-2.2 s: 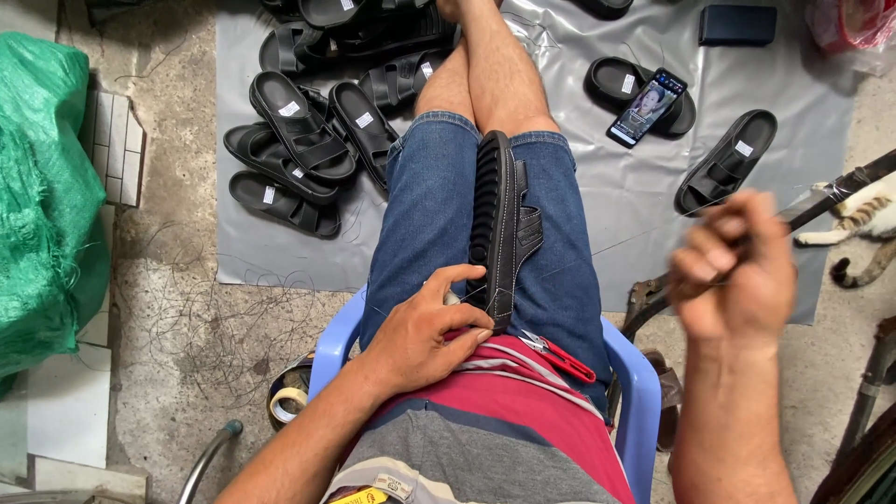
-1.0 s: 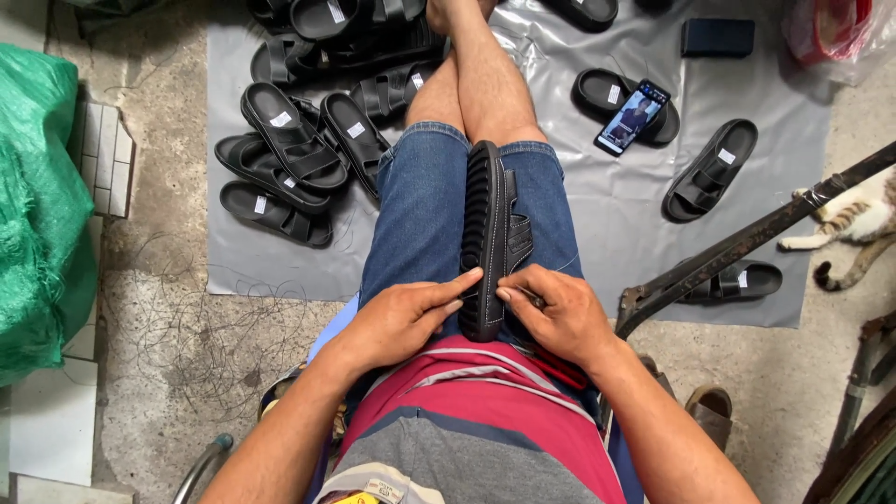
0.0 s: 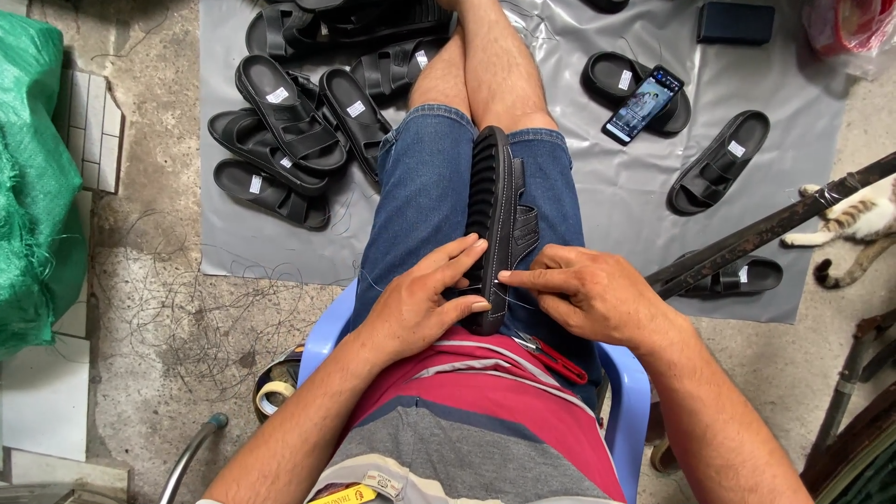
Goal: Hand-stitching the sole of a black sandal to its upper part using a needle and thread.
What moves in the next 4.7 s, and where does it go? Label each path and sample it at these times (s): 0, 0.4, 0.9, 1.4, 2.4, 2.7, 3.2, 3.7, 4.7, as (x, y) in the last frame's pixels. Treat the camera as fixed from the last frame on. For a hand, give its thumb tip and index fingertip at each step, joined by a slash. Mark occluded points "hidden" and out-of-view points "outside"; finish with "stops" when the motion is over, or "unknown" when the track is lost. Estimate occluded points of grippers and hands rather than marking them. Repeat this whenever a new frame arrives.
black sandal with white stitching: (498, 227) (498, 226) (496, 220) (493, 236) (489, 250) (494, 253) (484, 248) (486, 248) (498, 247)
stitching awl needle: (501, 280) (496, 281) (467, 286) (472, 298) (467, 323) (472, 324) (468, 316) (468, 313) (560, 339)
thin white thread: (515, 301) (447, 290) (367, 278) (436, 281) (573, 286) (581, 285) (575, 294) (577, 288) (507, 331)
left hand: (482, 306)/(483, 241) (485, 303)/(486, 242) (486, 301)/(484, 236) (481, 327)/(481, 258) (469, 349)/(471, 285) (452, 348)/(461, 316) (433, 357)/(447, 359) (455, 339)/(475, 303) (489, 330)/(497, 321)
right hand: (540, 293)/(504, 280) (535, 303)/(498, 282) (514, 291)/(496, 283) (504, 310)/(495, 303) (499, 340)/(486, 322) (505, 345)/(488, 324) (500, 333)/(485, 321) (497, 331)/(485, 319) (514, 325)/(506, 317)

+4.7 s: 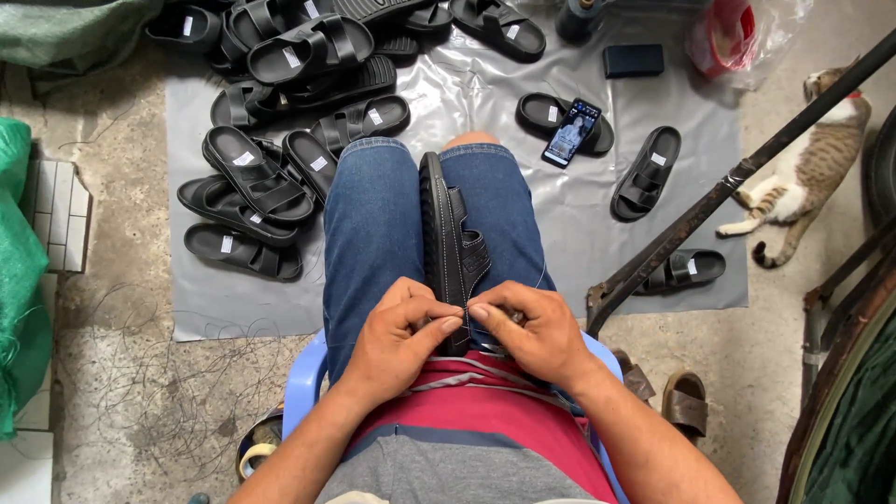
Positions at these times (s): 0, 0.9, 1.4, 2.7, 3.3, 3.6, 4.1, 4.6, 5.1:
stitching awl needle: (515, 316) (497, 306) (487, 301) (447, 304) (449, 305) (448, 305) (434, 311) (441, 300) (438, 302)
thin white thread: (470, 322) (490, 293) (445, 316) (414, 314) (418, 316) (421, 316) (425, 315) (429, 314) (440, 323)
left hand: (453, 322)/(460, 312) (421, 338)/(437, 300) (345, 386)/(385, 399) (437, 331)/(423, 261) (436, 331)/(425, 264) (443, 326)/(429, 258) (442, 326)/(425, 258) (409, 324)/(419, 312) (425, 337)/(435, 328)
right hand: (474, 310)/(466, 305) (548, 268)/(532, 257) (458, 293)/(455, 287) (484, 311)/(452, 301) (490, 310)/(454, 302) (491, 322)/(455, 303) (480, 310)/(458, 304) (474, 310)/(460, 303) (474, 315)/(456, 304)

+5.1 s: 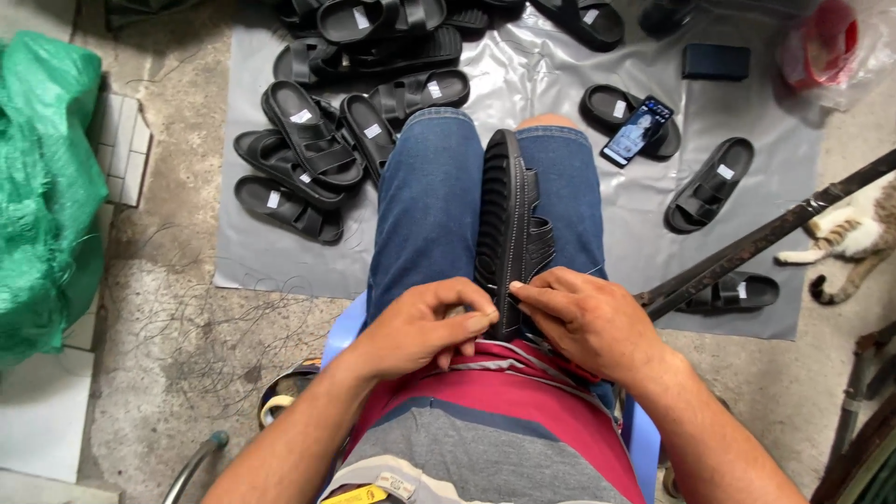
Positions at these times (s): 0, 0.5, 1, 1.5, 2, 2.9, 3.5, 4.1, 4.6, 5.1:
stitching awl needle: (497, 288) (522, 283) (548, 278) (565, 313) (529, 318) (547, 300) (550, 292) (511, 288) stops
thin white thread: (498, 311) (588, 271) (543, 295) (566, 287) (517, 316) (487, 297) (489, 291) (461, 287) (480, 289) (483, 292)
left hand: (484, 322)/(495, 315) (472, 301)/(513, 270) (521, 313)/(532, 294) (512, 319)/(515, 311) (501, 343)/(506, 338) (470, 319)/(474, 320) (471, 307)/(487, 277) (409, 253)/(419, 224) (497, 310)/(502, 240) (504, 311)/(505, 241)
right hand: (532, 308)/(516, 294) (549, 322)/(512, 294) (597, 317)/(556, 280) (536, 305)/(527, 310) (526, 330)/(533, 333) (518, 284)/(515, 277) (517, 276)/(517, 270) (546, 303)/(521, 288) (552, 303)/(517, 284) (553, 311)/(514, 287)

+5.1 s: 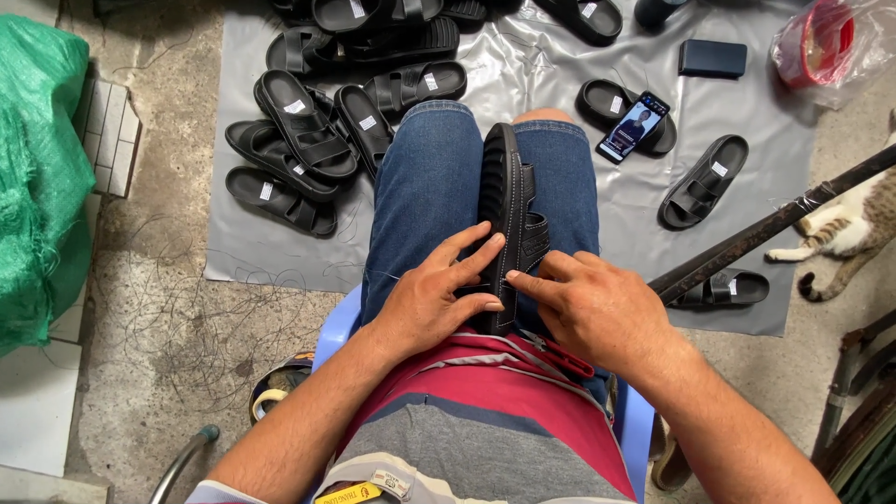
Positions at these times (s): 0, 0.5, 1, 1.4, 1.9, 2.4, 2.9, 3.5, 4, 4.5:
stitching awl needle: (505, 279) (490, 282) (501, 276) (502, 276) (495, 276) (584, 260) (586, 298) (584, 300) (567, 289) (551, 277)
thin white thread: (479, 285) (482, 288) (484, 290) (499, 293) (493, 282) (557, 276) (534, 287) (523, 301) (514, 286) (493, 287)
left hand: (500, 304)/(502, 233) (507, 305)/(507, 234) (458, 304)/(468, 297) (487, 323)/(497, 319) (484, 291)/(511, 258) (515, 306)/(523, 257) (524, 291)/(532, 286) (507, 319)/(513, 311) (476, 302)/(489, 251) (477, 332)/(492, 346)
right hand: (549, 304)/(510, 280) (532, 290)/(515, 279) (532, 292)/(521, 284) (531, 293)/(519, 284) (527, 293)/(514, 282) (618, 292)/(588, 259) (545, 291)/(533, 274) (549, 308)/(546, 310) (550, 300)/(548, 267) (521, 271)/(521, 261)

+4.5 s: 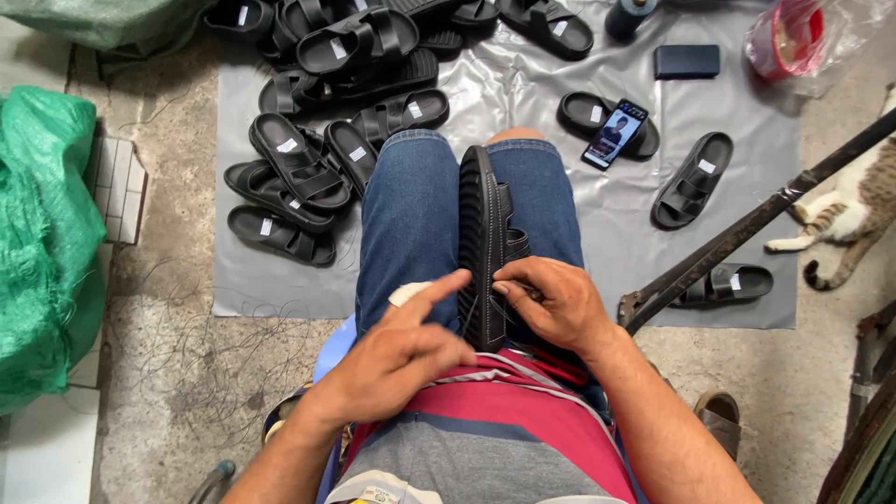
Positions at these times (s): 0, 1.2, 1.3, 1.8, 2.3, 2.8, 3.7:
stitching awl needle: (529, 291) (493, 291) (495, 292) (494, 289) (491, 290) (478, 286) (495, 287)
thin white thread: (473, 305) (468, 295) (466, 300) (465, 299) (413, 298) (361, 298) (493, 293)
left hand: (454, 350)/(472, 363) (447, 295)/(448, 242) (474, 311)/(474, 248) (480, 312)/(477, 246) (483, 308)/(478, 247) (489, 311)/(482, 249) (481, 303)/(496, 292)
right hand: (500, 287)/(500, 278) (525, 303)/(501, 288) (528, 302)/(502, 288) (534, 299)/(500, 287) (532, 309)/(493, 286) (508, 294)/(495, 285) (525, 299)/(508, 291)

